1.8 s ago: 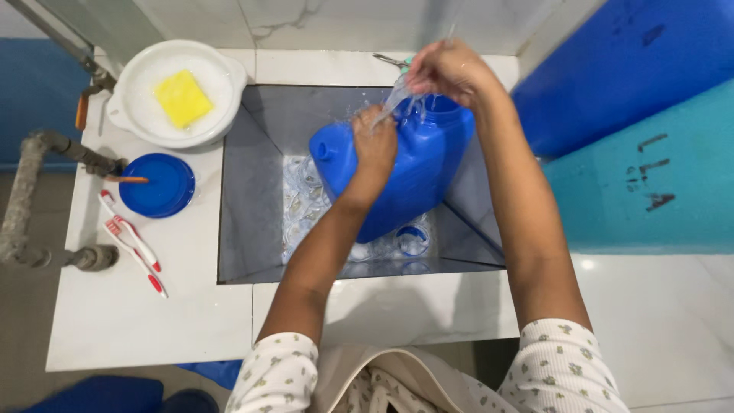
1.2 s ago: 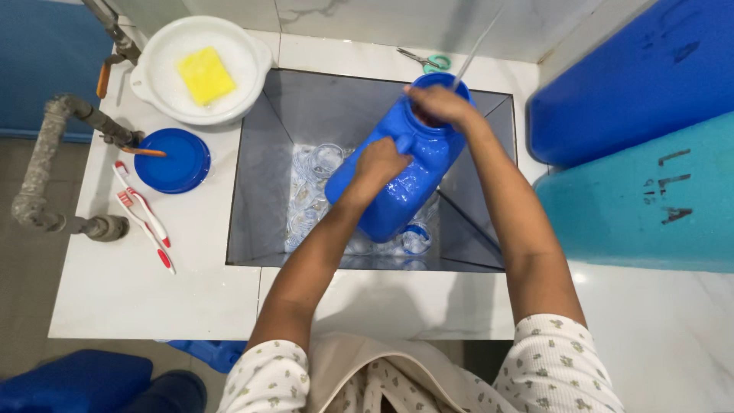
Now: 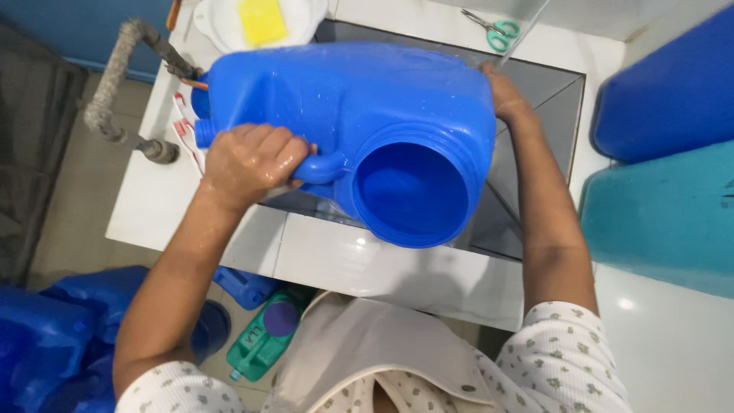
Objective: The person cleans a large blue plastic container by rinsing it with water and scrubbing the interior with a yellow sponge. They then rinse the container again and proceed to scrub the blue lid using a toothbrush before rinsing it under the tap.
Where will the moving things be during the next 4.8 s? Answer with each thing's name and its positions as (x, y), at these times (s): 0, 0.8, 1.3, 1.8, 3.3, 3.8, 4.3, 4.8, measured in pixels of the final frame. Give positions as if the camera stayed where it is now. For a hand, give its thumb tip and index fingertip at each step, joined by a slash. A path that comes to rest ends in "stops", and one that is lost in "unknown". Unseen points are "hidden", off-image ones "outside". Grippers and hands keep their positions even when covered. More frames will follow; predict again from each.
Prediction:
large blue plastic jerrycan: (353, 135) (342, 144) (415, 148) (463, 151) (517, 89) (528, 87) (514, 100) (525, 110)
orange valve lever: (196, 84) (196, 84) (196, 84) (196, 84) (222, 69) (221, 71) (211, 74) (211, 83)
left hand: (306, 150)/(286, 154) (297, 160)/(264, 175) (405, 137)/(389, 119) (478, 127)/(466, 105) (213, 52)/(217, 59) (193, 39)/(194, 40) (198, 65)/(197, 60) (199, 74)/(192, 65)
right hand: (466, 88)/(476, 69) (476, 84)/(473, 88) (514, 67)/(504, 73) (515, 64)/(501, 71) (434, 124)/(449, 116) (430, 135)/(443, 128) (430, 139)/(442, 133) (433, 140)/(443, 135)

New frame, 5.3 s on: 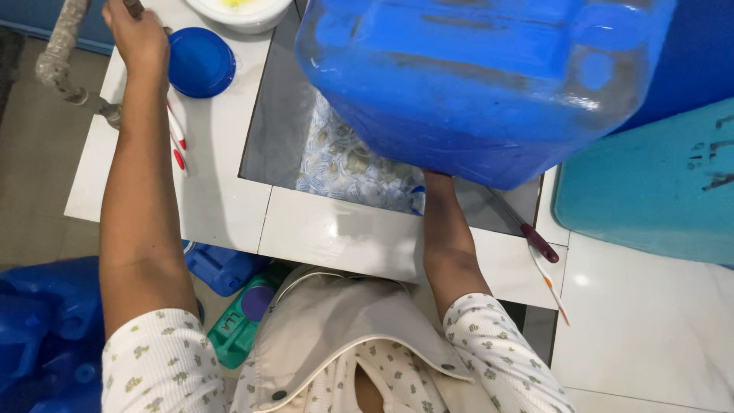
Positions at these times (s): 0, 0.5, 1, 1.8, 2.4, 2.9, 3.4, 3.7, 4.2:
large blue plastic jerrycan: (476, 83) (468, 76) (516, 40) (491, 100) (457, 181) stops
round dark blue lid: (200, 62) (200, 62) (200, 62) (183, 45) (251, 64) (495, 66) (523, 51) (527, 40) outside
orange valve lever: (164, 30) (159, 22) (194, 32) stops
left hand: (147, 16)/outside (151, 30)/outside outside (243, 67)/(179, 42) (279, 94)/(227, 47) (461, 54)/(464, 56) (500, 29)/(502, 43) (490, 10)/(495, 24) (489, 55)/(494, 49)
right hand: (414, 103)/(423, 99) (414, 102)/(421, 97) (400, 98)/(406, 91) (505, 116)/(512, 110) (490, 190)/(503, 165) (546, 2)/(532, 8) outside/(521, 7) outside/(524, 2) outside

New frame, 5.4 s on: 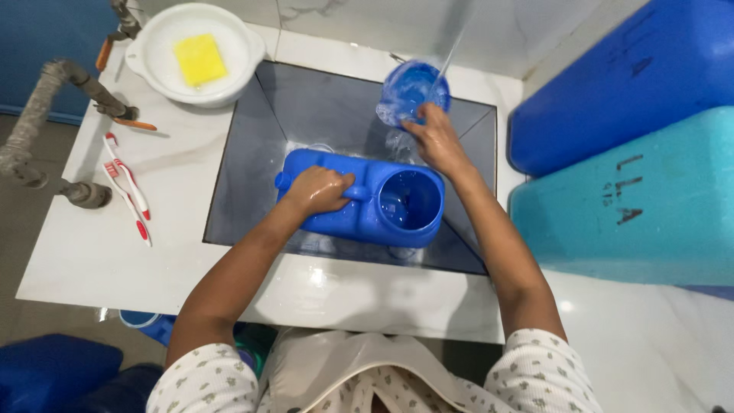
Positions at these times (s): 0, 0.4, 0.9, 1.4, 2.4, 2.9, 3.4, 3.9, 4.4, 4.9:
large blue plastic jerrycan: (361, 198) (359, 202) (364, 198) (377, 199) (361, 187) (213, 126) outside (75, 253) (163, 269) (158, 246)
round dark blue lid: (415, 94) (417, 79) (455, 141) (425, 171) (366, 188) (153, 214) outside outside outside outside
blue plastic jerrycan with capped spout: (151, 325) (151, 325) (151, 325) (151, 325) (151, 325) (151, 325) (151, 325) (151, 325) (151, 325) (144, 349)
round teal-blue lid: (138, 317) (138, 317) (138, 317) (138, 317) (138, 317) (138, 317) (138, 317) (138, 317) (138, 317) (142, 331)
white printed plastic seal strip: hidden hidden hidden hidden (132, 330) (132, 330) (132, 330) (132, 330) (132, 330) (141, 345)
left hand: (346, 200)/(342, 186) (341, 202)/(336, 191) (346, 190)/(340, 178) (372, 193)/(368, 183) (316, 192)/(311, 178) outside outside (11, 277)/outside (110, 272)/(96, 268) (152, 343)/(125, 365)
right hand: (418, 139)/(404, 123) (416, 104)/(414, 83) (488, 130)/(476, 129) (393, 177)/(413, 146) (456, 147)/(442, 157) (295, 192)/(308, 160) (61, 274)/(35, 268) outside outside outside

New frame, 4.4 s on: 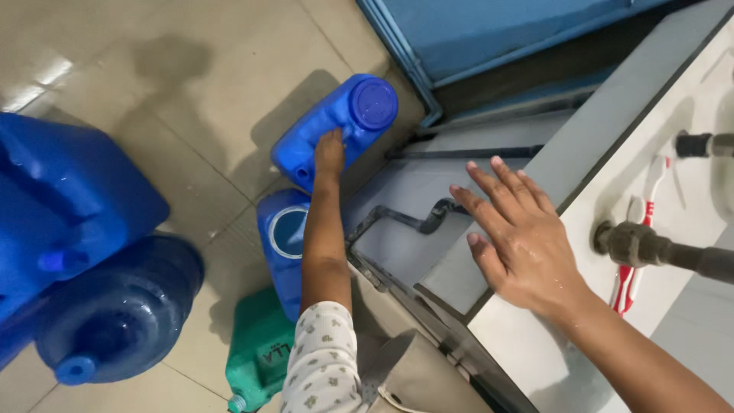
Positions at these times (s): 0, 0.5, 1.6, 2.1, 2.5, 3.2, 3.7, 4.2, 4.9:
large blue plastic jerrycan: (335, 132) (352, 111) (352, 111) hidden hidden hidden hidden hidden hidden
round dark blue lid: (374, 103) (396, 119) hidden hidden hidden hidden hidden hidden hidden
blue plastic jerrycan with capped spout: (284, 252) (313, 267) hidden outside outside outside outside outside outside
round teal-blue lid: (291, 232) (309, 241) hidden hidden outside outside outside outside outside
white printed plastic seal strip: (287, 255) (311, 258) hidden hidden outside outside outside outside outside
left hand: (345, 140)/(340, 125) (324, 243)/(292, 236) outside outside outside outside outside (717, 374)/(677, 338) outside
right hand: (476, 235)/(457, 188) (475, 215)/(465, 176) (676, 369)/(679, 354) outside outside outside (717, 381)/(707, 361) outside outside

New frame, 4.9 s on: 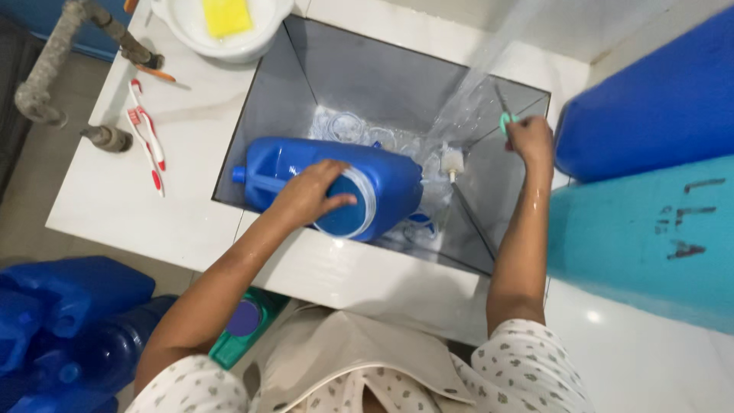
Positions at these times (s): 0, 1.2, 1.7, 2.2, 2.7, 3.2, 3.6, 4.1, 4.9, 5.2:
blue plastic jerrycan with capped spout: (330, 187) (335, 209) stops
round teal-blue lid: (342, 203) (334, 177) (333, 167) (296, 165) (304, 131) (228, 122) (208, 105) (149, 100) (208, 100) (235, 125)
scissors with mint-green handles: (506, 115) (339, 235) (331, 194) (276, 175) (375, 74) (414, 47) (244, 148) (195, 170) stops
red and white toothbrush: (149, 124) (149, 124) (149, 124) (149, 124) (149, 124) (149, 124) (149, 124) (149, 124) (268, 66) (260, 69)
white printed plastic seal strip: (369, 201) (335, 140) (337, 156) (308, 130) (366, 107) (386, 121) hidden hidden hidden hidden
left hand: (355, 198)/(343, 164) (331, 171)/(330, 151) (328, 172)/(327, 148) (312, 154)/(308, 135) (294, 149)/(285, 133) (221, 129)/(194, 93) (194, 125)/(164, 75) (125, 96)/(123, 86) (204, 118)/(185, 78) (224, 136)/(235, 108)
right hand: (508, 125)/(512, 136) (365, 215)/(353, 234) (341, 183)/(342, 195) (324, 151)/(325, 138) (392, 85)/(402, 76) (430, 62)/(440, 55) (275, 147)/(274, 133) (228, 158)/(241, 156) (288, 68)/(291, 64) (318, 92)/(287, 69)

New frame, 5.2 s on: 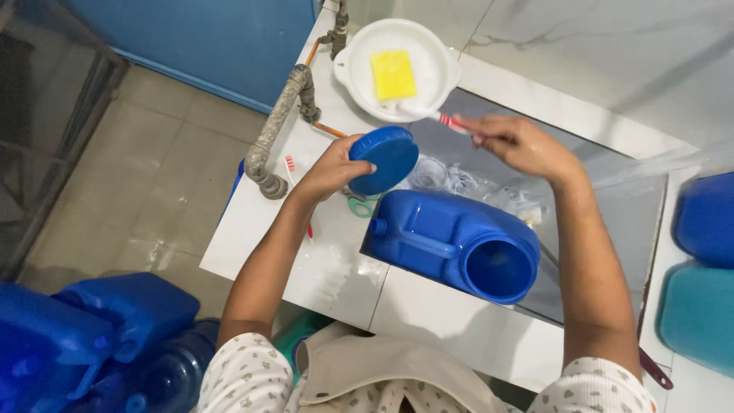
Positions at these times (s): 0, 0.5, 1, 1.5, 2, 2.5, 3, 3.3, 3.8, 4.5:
round teal-blue lid: (383, 161) (414, 182) (409, 174) (399, 109) (424, 93) (434, 99) (449, 122) (432, 118) (448, 134) (433, 123)
red and white toothbrush: (445, 119) (460, 160) (476, 163) (466, 133) (477, 131) (471, 176) (469, 166) (465, 164) (458, 165) (477, 181)
left hand: (373, 170)/(384, 146) (394, 184)/(415, 163) (385, 172)/(407, 146) (373, 114)/(388, 88) (399, 112)/(408, 85) (408, 98)/(419, 84) (398, 108)/(452, 105) (402, 126)/(434, 106) (393, 112)/(453, 112) (406, 118)/(421, 105)
right hand: (476, 141)/(453, 119) (498, 179)/(469, 159) (506, 190)/(482, 165) (464, 180)/(467, 146) (457, 170)/(471, 139) (465, 201)/(476, 171) (481, 205)/(474, 173) (469, 209)/(467, 173) (464, 210)/(463, 177) (477, 212)/(479, 184)

